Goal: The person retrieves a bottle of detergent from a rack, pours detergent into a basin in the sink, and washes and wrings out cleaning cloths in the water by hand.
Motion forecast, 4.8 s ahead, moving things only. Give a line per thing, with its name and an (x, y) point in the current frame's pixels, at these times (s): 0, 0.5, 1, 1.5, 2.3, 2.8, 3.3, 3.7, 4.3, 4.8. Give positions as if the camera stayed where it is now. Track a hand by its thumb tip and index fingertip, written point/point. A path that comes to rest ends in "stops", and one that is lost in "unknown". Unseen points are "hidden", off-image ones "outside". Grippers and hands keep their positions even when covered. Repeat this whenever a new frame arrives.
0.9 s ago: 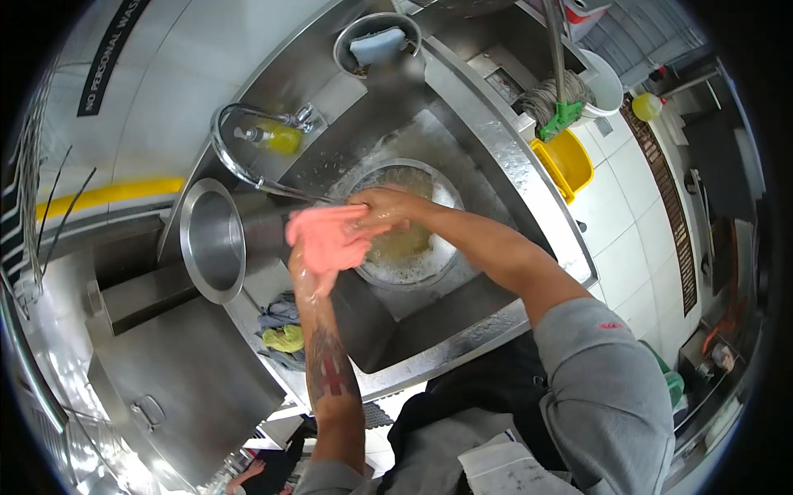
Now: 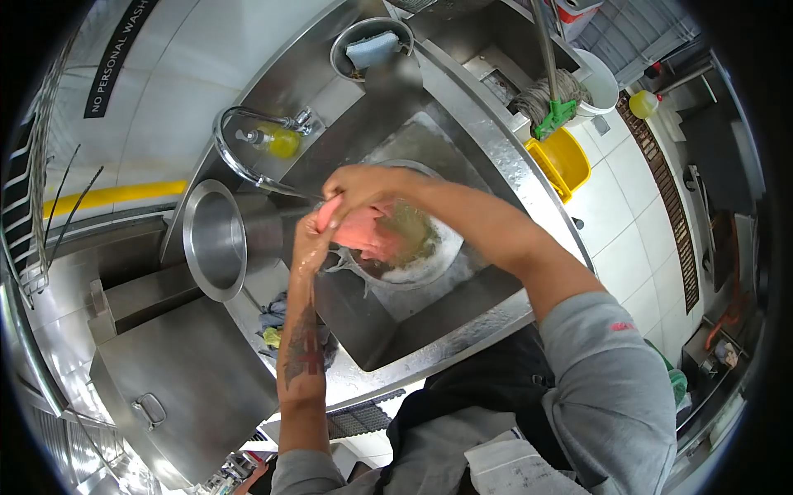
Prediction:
pink cleaning cloth: (358, 228) (370, 192) (370, 220) (355, 195) (361, 202) (357, 221) (373, 196) (370, 209) (380, 210) (281, 238)
left hand: (341, 221)/(338, 209) (322, 224)/(306, 228) (335, 226)/(339, 218) (303, 215)/(311, 193) (318, 207)/(328, 214) (331, 189)/(353, 183) (318, 211)/(333, 195) (352, 217)/(351, 207) (316, 210)/(334, 192) (336, 215)/(309, 192)
right hand: (339, 225)/(341, 206) (316, 225)/(327, 222) (377, 194)/(384, 182) (385, 173)/(392, 171) (393, 177)/(396, 162) (302, 200)/(312, 189) (355, 148)/(360, 153) (340, 167)/(351, 164) (327, 232)/(329, 228) (282, 250)/(292, 240)

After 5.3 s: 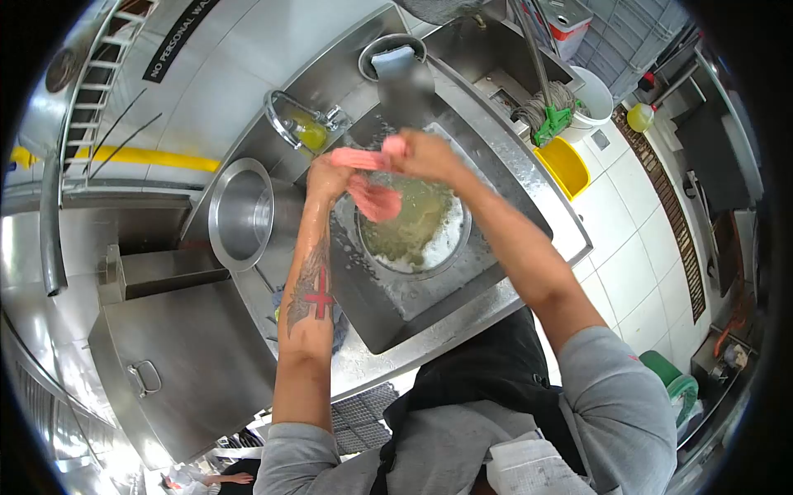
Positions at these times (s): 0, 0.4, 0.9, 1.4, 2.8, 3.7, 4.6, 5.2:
pink cleaning cloth: (365, 179) (338, 183) (358, 170) (336, 178) (299, 325) stops
beige cleaning cloth: hidden hidden hidden hidden (435, 235) (378, 164) (352, 189) (302, 324)
left hand: (355, 166)/(360, 160) (330, 190)/(331, 178) (364, 163)/(362, 159) (304, 167)/(315, 165) (290, 345)/(285, 344) (365, 148)/(368, 144) (330, 158)/(334, 158) (258, 337)/(238, 337)
right hand: (388, 155)/(399, 146) (363, 185)/(375, 168) (386, 175)/(381, 172) (332, 150)/(330, 141) (437, 223)/(436, 209) (387, 142)/(382, 145) (365, 186)/(348, 167) (364, 166)/(362, 172)

